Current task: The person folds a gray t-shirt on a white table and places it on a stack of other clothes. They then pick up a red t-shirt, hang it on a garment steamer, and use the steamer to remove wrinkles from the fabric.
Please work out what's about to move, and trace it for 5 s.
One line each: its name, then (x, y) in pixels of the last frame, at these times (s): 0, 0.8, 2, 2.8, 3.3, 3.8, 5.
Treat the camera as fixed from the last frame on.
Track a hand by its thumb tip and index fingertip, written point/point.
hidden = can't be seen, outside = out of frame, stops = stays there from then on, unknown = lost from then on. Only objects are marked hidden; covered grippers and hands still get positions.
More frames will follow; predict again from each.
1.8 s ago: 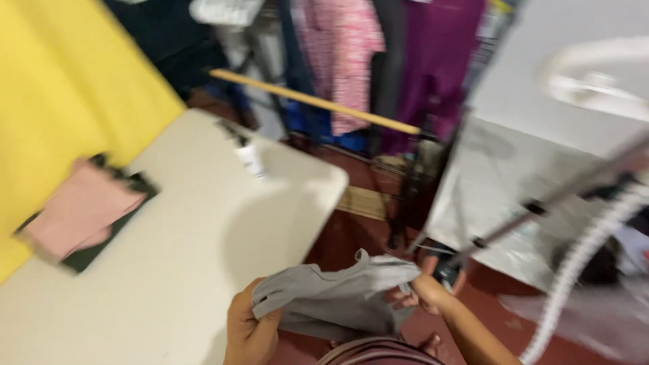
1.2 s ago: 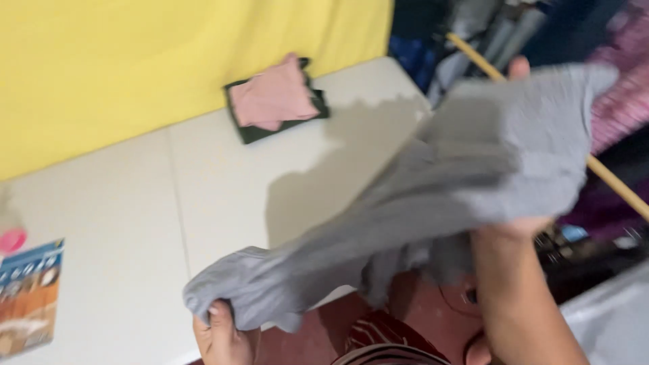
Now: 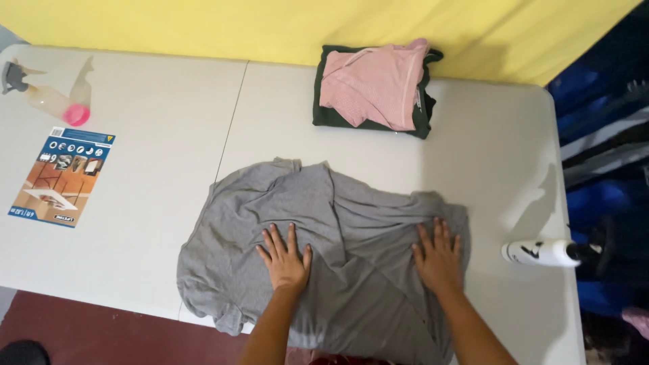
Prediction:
gray t-shirt: (330, 259) (350, 235) (353, 226) (352, 232) (352, 233) (345, 238) (348, 240)
left hand: (308, 247)/(289, 224) (289, 187)/(270, 171) (291, 234)/(276, 214) (283, 257)/(252, 240) (273, 256)/(243, 238) (261, 251)/(230, 225) (291, 194)/(286, 170)
right hand: (413, 245)/(421, 223) (443, 195)/(453, 179) (436, 273)/(450, 249) (454, 263)/(463, 238) (423, 313)/(428, 287) (416, 340)/(426, 298) (419, 277)/(433, 259)

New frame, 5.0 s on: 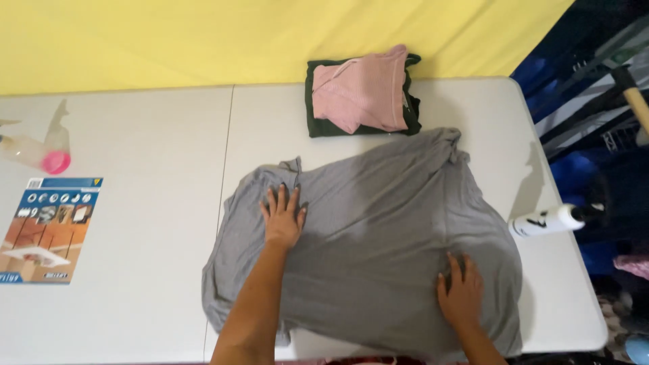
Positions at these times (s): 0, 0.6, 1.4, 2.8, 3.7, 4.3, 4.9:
gray t-shirt: (367, 248) (362, 240) (376, 231) (360, 214) (362, 228) (367, 262) (362, 261)
left hand: (304, 210)/(295, 188) (300, 188)/(284, 170) (298, 311)/(291, 287) (264, 225)/(252, 203) (257, 276)/(268, 258) (258, 315)/(272, 287) (315, 301)/(302, 271)
right hand: (441, 274)/(452, 255) (440, 274)/(446, 251) (397, 323)/(384, 302) (458, 214)/(458, 187) (451, 289)/(449, 272) (456, 311)/(466, 291) (505, 259)/(504, 251)

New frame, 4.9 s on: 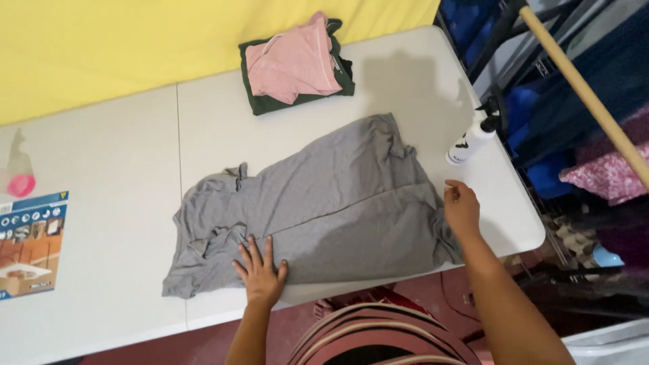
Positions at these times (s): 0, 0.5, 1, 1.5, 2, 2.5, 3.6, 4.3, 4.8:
gray t-shirt: (319, 215) (328, 214) (333, 217) (329, 212) (333, 218) (331, 213) (316, 229) stops
left hand: (284, 261)/(267, 236) (297, 258)/(276, 233) (261, 238)/(245, 215) (260, 193)/(245, 163) (226, 169)/(222, 170) (201, 196)/(201, 190) (274, 231)/(257, 210) (273, 226)/(255, 206) (271, 228)/(250, 207)
right hand: (448, 187)/(447, 180) (438, 199)/(432, 192) (417, 163)/(414, 149) (396, 137)/(395, 116) (404, 142)/(404, 132) (443, 174)/(441, 163) (439, 165)/(440, 165) (426, 229)/(422, 218) (431, 214)/(436, 207)

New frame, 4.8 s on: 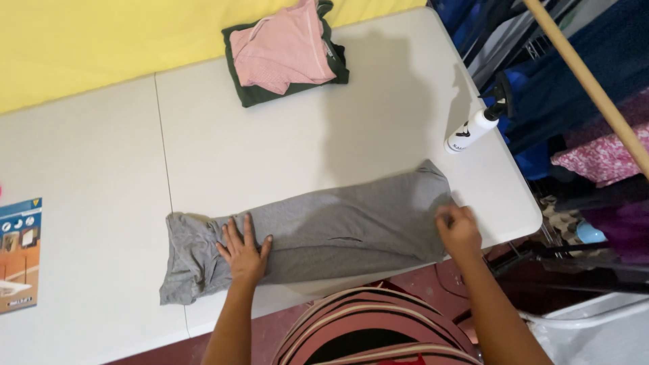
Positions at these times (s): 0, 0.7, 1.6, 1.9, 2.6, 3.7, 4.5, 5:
gray t-shirt: (314, 235) (328, 235) (356, 220) (386, 214) (386, 218) (352, 227) (372, 228) (401, 215)
left hand: (270, 238)/(247, 217) (254, 247)/(223, 233) (246, 240)/(235, 228) (338, 224)/(311, 196) (320, 235)/(294, 229) (314, 220)/(296, 193) (340, 238)/(312, 230) (395, 214)/(381, 200)
right hand: (437, 218)/(442, 210) (442, 192)/(436, 192) (402, 216)/(397, 195) (416, 213)/(416, 192) (395, 237)/(383, 214) (387, 211)/(371, 209) (406, 214)/(402, 210) (422, 206)/(414, 202)

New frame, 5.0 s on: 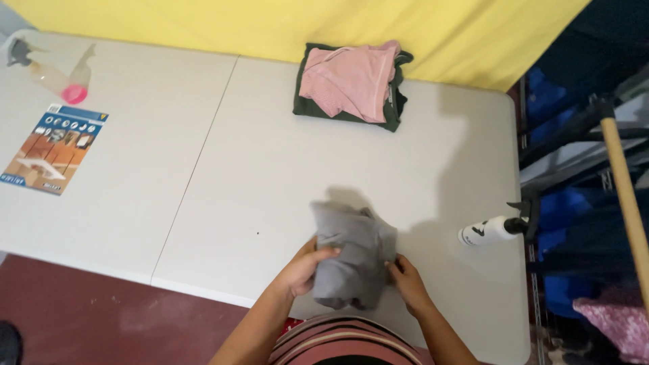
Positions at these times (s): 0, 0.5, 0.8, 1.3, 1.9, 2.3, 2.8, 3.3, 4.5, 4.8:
gray t-shirt: (352, 257) (377, 218) (352, 222) (371, 87) (361, 93) (361, 93) (361, 93) (361, 93) hidden hidden
left hand: (338, 251)/(340, 235) (355, 224)/(356, 190) (313, 218)/(317, 203) (330, 97)/(327, 74) (343, 216)/(332, 190) (353, 270)/(352, 234) (378, 324)/(395, 278) outside/(435, 346) outside outside
right hand: (388, 261)/(385, 255) (406, 230)/(376, 227) (391, 227)/(378, 228) (412, 103)/(410, 95) (378, 221)/(393, 197) (366, 281)/(377, 247) (396, 335)/(422, 303) outside outside outside

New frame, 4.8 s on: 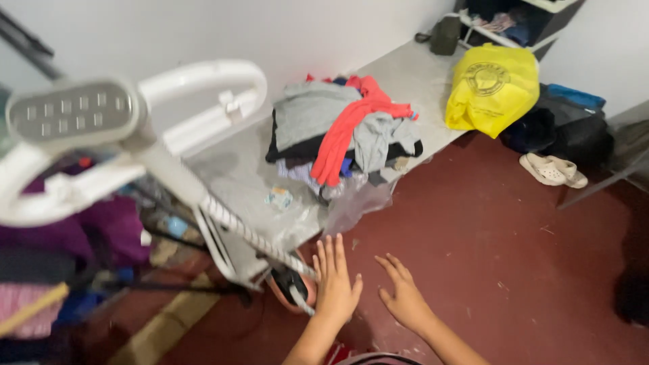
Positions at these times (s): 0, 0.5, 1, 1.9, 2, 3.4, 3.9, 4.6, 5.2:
coral red t-shirt: (353, 120) (353, 120) (353, 120) outside (412, 8) (306, 127) (444, 150) (594, 226) outside
left hand: (359, 277)/(336, 236) (359, 231)/(355, 196) (373, 171)/(360, 135) (386, 119)/(388, 113) (398, 135)/(399, 129) (361, 189)/(365, 183) (338, 174)/(342, 172) (370, 203)/(374, 200) (215, 291)/(210, 291)
right hand: (380, 290)/(378, 256) (389, 250)/(389, 221) (391, 152)/(397, 117) (415, 109)/(417, 105) (421, 107)/(410, 112) (377, 222)/(354, 189) (411, 204)/(400, 200) (427, 209)/(420, 197) (398, 245)/(391, 240)

